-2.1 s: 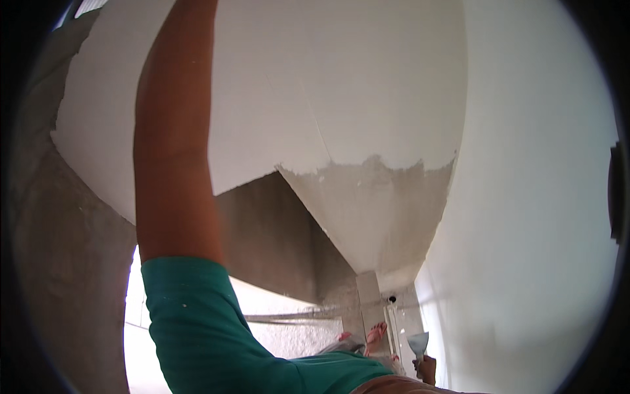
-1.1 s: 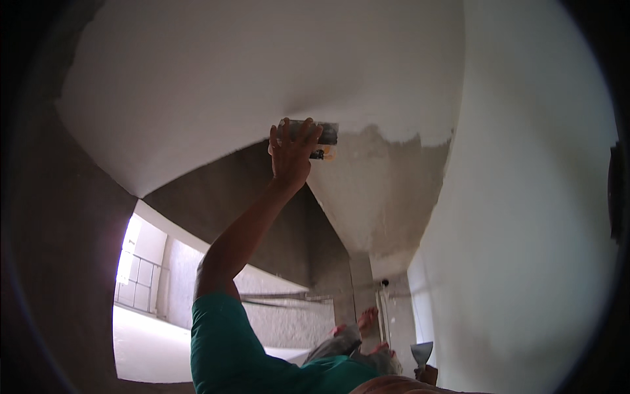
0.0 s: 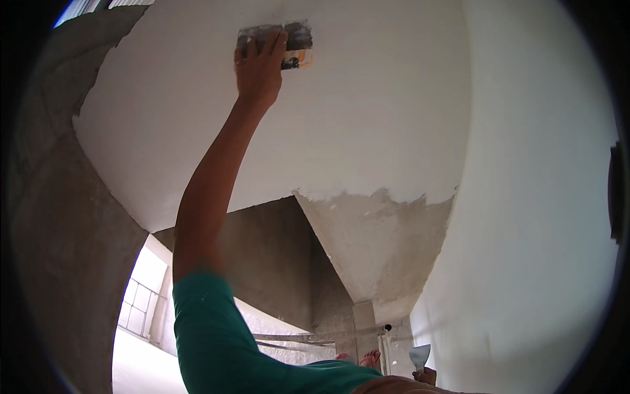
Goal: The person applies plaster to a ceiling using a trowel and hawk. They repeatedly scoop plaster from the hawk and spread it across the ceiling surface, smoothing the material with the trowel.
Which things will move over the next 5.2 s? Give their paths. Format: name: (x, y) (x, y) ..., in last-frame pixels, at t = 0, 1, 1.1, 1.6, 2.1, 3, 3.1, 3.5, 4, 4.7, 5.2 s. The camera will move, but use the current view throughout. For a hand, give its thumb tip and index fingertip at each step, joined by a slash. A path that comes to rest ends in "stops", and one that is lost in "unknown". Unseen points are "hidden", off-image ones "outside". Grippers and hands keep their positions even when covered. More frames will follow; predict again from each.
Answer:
wide skimming blade with orange and black grip: (278, 44) (301, 129) (303, 137) (319, 216) (322, 212) (327, 206) (328, 216) (361, 305) (407, 301) (409, 312) (409, 313)
small metal putty knife: (419, 359) (422, 380) (422, 381) (422, 386) (411, 361) (426, 387) (427, 388) (405, 319) (439, 318) (437, 332) (436, 336)
left hand: (271, 52)/(283, 28) (288, 114)/(299, 85) (297, 148)/(311, 122) (313, 226)/(328, 207) outside (324, 216)/(337, 199) (324, 227)/(336, 210) (364, 315)/(363, 307) (332, 218)/(334, 201) (310, 77)/(317, 52) (341, 215)/(343, 197)
right hand: (415, 371)/(415, 373) outside outside outside (409, 376)/(407, 378) outside outside (385, 335)/(388, 330) (409, 327)/(418, 327) (411, 337)/(420, 338) (412, 339)/(421, 339)

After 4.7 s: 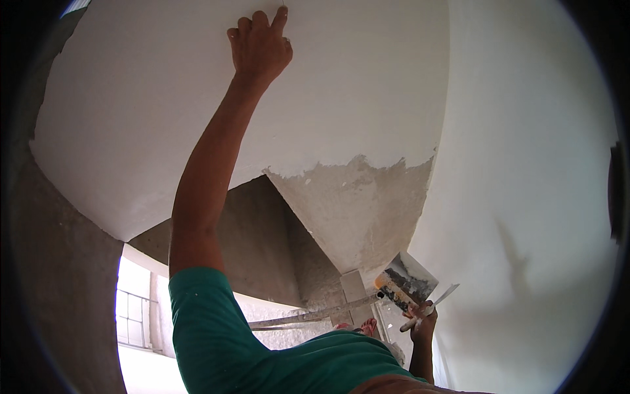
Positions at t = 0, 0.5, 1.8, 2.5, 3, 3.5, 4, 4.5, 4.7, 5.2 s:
wide skimming blade with orange and black grip: (406, 283) (406, 284) (397, 283) (287, 33) (297, 24) (304, 17) (316, 72) (325, 116) (317, 161) (228, 32)
small metal putty knife: (438, 299) (437, 303) (433, 292) (432, 311) (426, 315) (424, 319) (422, 356) hidden hidden hidden
left hand: (276, 39)/(283, 11) (322, 189)/(322, 170) (359, 306)/(378, 295) (286, 76)/(285, 50) outside (280, 36)/(307, 4) outside (307, 117)/(322, 91) (313, 172)/(327, 153) (216, 59)/(235, 18)
right hand: (412, 308)/(421, 308) (414, 310)/(422, 309) (408, 306)/(415, 305) (414, 326)/(416, 321) (409, 330)/(410, 327) (411, 335)/(413, 333) (412, 366)/(412, 367) (394, 374)/(399, 370) (397, 377)/(399, 376) (391, 378)/(390, 376)

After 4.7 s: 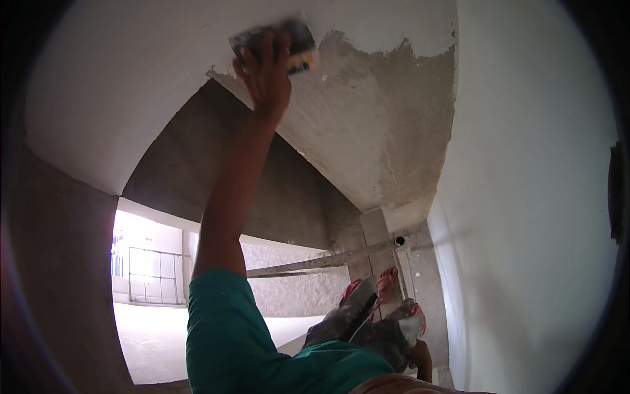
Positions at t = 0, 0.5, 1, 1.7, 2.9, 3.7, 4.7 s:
wide skimming blade with orange and black grip: (276, 49) outside hidden hidden hidden (225, 14) (321, 212)
right hand: (403, 349)/(406, 347) (401, 345)/(401, 342) (401, 337)/(402, 336) (406, 350)/(404, 352) (405, 328)/(404, 329) (408, 355)/(407, 355) (407, 248)/(414, 232)

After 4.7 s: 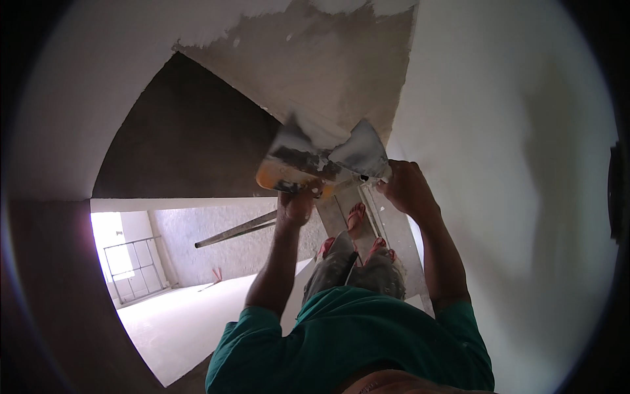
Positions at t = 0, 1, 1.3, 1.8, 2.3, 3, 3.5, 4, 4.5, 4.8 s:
wide skimming blade with orange and black grip: (300, 163) hidden hidden outside hidden outside (157, 27) outside (197, 26) (223, 42)
small metal putty knife: (362, 156) (366, 211) (377, 214) (392, 231) (388, 224) (383, 223) (399, 241) (400, 240) (400, 242) (405, 244)
right hand: (379, 183)/(383, 169) (366, 225)/(370, 222) (379, 234)/(381, 231) (391, 249)/(393, 245) (389, 243)/(389, 241) (382, 239)/(383, 235) (398, 259)/(401, 258) (401, 257)/(404, 254) (400, 259)/(403, 256) (404, 260)/(408, 258)

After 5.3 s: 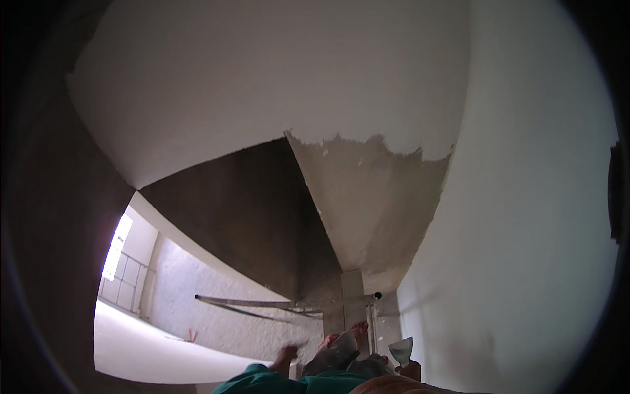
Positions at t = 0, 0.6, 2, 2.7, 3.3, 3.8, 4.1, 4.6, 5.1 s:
wide skimming blade with orange and black grip: (304, 262) (300, 336) (323, 268) (233, 122) hidden hidden hidden hidden outside
small metal putty knife: (402, 352) (405, 334) (358, 236) (390, 307) (392, 286) (381, 276) (392, 281) (401, 286) (401, 289)
left hand: (300, 334)/(303, 324) (298, 346)/(297, 344) (308, 276)/(320, 265) (233, 137)/(232, 130) outside outside outside outside outside
right hand: (397, 370)/(402, 368) (399, 354)/(404, 355) (349, 260)/(356, 249) (389, 324)/(394, 323) (389, 302)/(394, 298) (383, 291)/(388, 289) (391, 297)/(396, 293) (403, 302)/(406, 301) (398, 308)/(405, 304)

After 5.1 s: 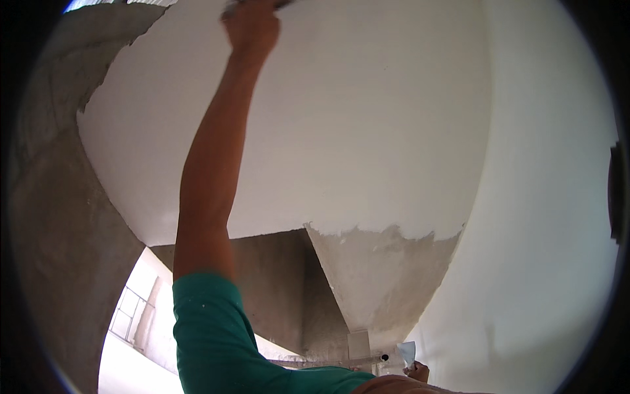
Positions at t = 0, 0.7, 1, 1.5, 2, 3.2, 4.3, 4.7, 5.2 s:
wide skimming blade with orange and black grip: (276, 2) (307, 6) (310, 3) outside outside (177, 60) (197, 38) (227, 34) (291, 33)
small metal putty knife: (408, 354) (409, 358) (409, 356) (409, 354) (406, 364) (401, 343) (398, 345) (397, 342) (417, 342)
left hand: (258, 5)/outside outside outside outside outside (167, 76)/(168, 53) (183, 38)/(186, 23) (155, 40)/(148, 37) (286, 71)/(279, 50)
right hand: (405, 370)/(411, 366) (403, 375)/(411, 370) (403, 374)/(411, 368) (405, 372)/(411, 366) (400, 381)/(406, 376) (402, 357)/(404, 357) (396, 361)/(401, 360) (395, 361)/(400, 359) (401, 356)/(406, 360)

